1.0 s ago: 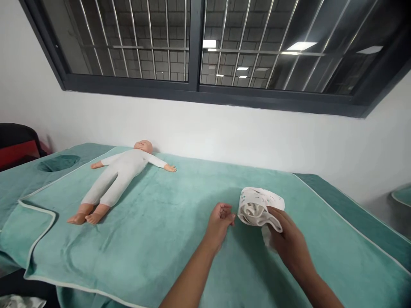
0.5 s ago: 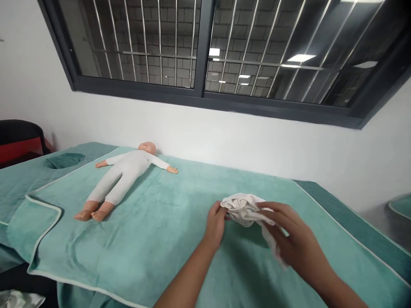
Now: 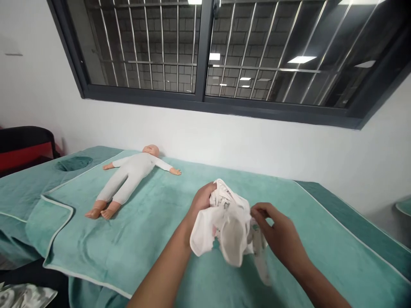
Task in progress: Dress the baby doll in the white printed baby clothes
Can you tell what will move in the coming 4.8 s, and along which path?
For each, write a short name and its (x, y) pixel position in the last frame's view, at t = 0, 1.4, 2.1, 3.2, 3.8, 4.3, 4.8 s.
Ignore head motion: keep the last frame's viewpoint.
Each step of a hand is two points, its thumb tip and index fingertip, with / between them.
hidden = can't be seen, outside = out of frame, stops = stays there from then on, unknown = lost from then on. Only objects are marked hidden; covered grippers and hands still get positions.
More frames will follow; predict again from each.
white printed baby shirt: (212, 218) (187, 203) (206, 205) (204, 198) (202, 194) stops
white printed baby pants: (243, 231) hidden (307, 245) stops
left hand: (215, 182)/(210, 191) (202, 177)/(198, 184) (149, 180)/(161, 176) (193, 180)/(194, 176) (195, 180)/(193, 177) (177, 210)/(188, 203) (180, 211)/(184, 210)

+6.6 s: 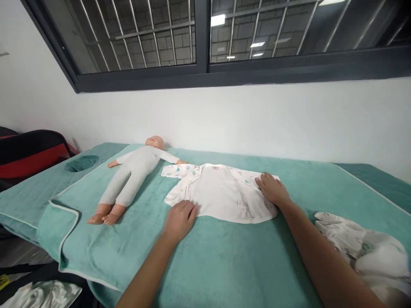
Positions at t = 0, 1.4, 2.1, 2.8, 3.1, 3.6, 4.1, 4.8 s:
left hand: (196, 207)/(193, 216) (164, 175)/(164, 171) (162, 191)/(165, 184) (166, 193)/(170, 188) (166, 188)/(170, 189) (165, 187)/(169, 188) (165, 187)/(168, 189) (162, 191)/(163, 184)
right hand: (257, 182)/(256, 181) (183, 189)/(182, 182) (181, 199)/(183, 187) (201, 195)/(205, 183) (217, 176)/(224, 171) (199, 184)/(206, 174) (192, 177)/(195, 170) (210, 183)/(219, 175)

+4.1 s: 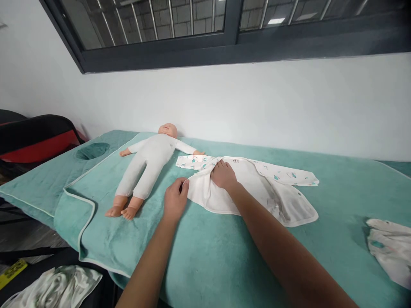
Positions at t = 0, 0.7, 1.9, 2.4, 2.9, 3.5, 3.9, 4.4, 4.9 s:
baby doll: (153, 152) (153, 152) (153, 152) (152, 151) (157, 152) (242, 175) (251, 179) (246, 182) (245, 182)
white printed baby shirt: (239, 187) (239, 185) (234, 187) (234, 187) (234, 187) (234, 187) (234, 187) (221, 197) (215, 188)
left hand: (188, 181)/(190, 183) (183, 185)/(183, 178) (170, 191)/(180, 182) (137, 161)/(141, 164) (139, 156)/(150, 159) (236, 196)/(232, 181) (231, 181)/(235, 191) (216, 172)/(220, 167) (201, 156)/(199, 156)
right hand: (212, 170)/(214, 162) (234, 178)/(243, 169) (247, 196)/(253, 184) (166, 140)/(175, 140) (161, 129)/(168, 134) (237, 138)/(247, 134) (250, 146)/(253, 139) (211, 156)/(210, 154) (214, 158)/(215, 158)

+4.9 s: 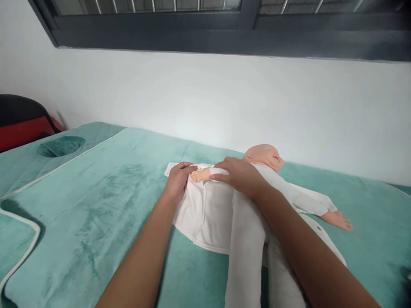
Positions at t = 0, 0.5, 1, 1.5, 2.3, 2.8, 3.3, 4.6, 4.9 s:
baby doll: (252, 210) (252, 214) (259, 205) (245, 202) (240, 209) (239, 183) (229, 186) (238, 192) (230, 205)
white printed baby shirt: (212, 210) (213, 210) (214, 208) (267, 233) (263, 229) (252, 229) (243, 222) (269, 208) (240, 189)
left hand: (196, 168)/(194, 168) (218, 174)/(215, 181) (228, 167)/(224, 178) (247, 160)/(244, 169) (268, 181)/(263, 166) (287, 193)/(306, 189) (281, 190)/(286, 183) (293, 176)/(291, 181) (252, 175)/(247, 163)
right hand: (213, 174)/(214, 172) (233, 166)/(229, 167) (284, 184)/(290, 203) (268, 190)/(268, 192) (263, 191)/(260, 189) (263, 210)/(255, 202) (273, 203)/(272, 190) (324, 201)/(298, 169) (265, 225)/(245, 200)

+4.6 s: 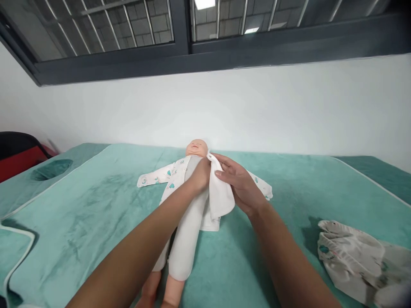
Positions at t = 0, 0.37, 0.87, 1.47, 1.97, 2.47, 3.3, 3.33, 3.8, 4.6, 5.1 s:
baby doll: (193, 181) (191, 192) stops
white printed baby shirt: (217, 190) (195, 181) (179, 191) stops
white printed baby pants: (363, 261) (363, 261) (363, 261) (252, 291) hidden hidden hidden hidden hidden outside outside
left hand: (220, 160)/(222, 165) (192, 165)/(192, 156) (179, 212)/(189, 200) (154, 285)/(167, 255) outside unknown
right hand: (216, 172)/(211, 155) (186, 196)/(180, 183) (233, 229)/(227, 219) (251, 263)/(249, 251) (3, 264)/(66, 245) unknown

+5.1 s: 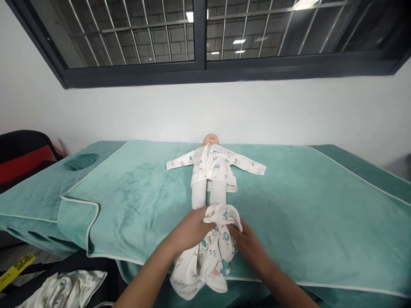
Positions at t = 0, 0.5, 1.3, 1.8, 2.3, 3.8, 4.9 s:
white printed baby pants: (209, 250) (213, 225) (216, 213) (214, 211) (209, 210) (214, 202) (206, 220)
left hand: (218, 221)/(227, 217) (220, 193)/(222, 190) (218, 176)/(216, 175) (216, 182)/(214, 183) (204, 172)/(206, 175) (200, 181)/(203, 181) (192, 219)/(193, 212)
right hand: (226, 220)/(221, 212) (229, 197)/(226, 189) (230, 178)/(227, 176) (231, 180)/(228, 179) (224, 182)/(222, 175) (204, 180)/(199, 180) (203, 204)/(209, 205)

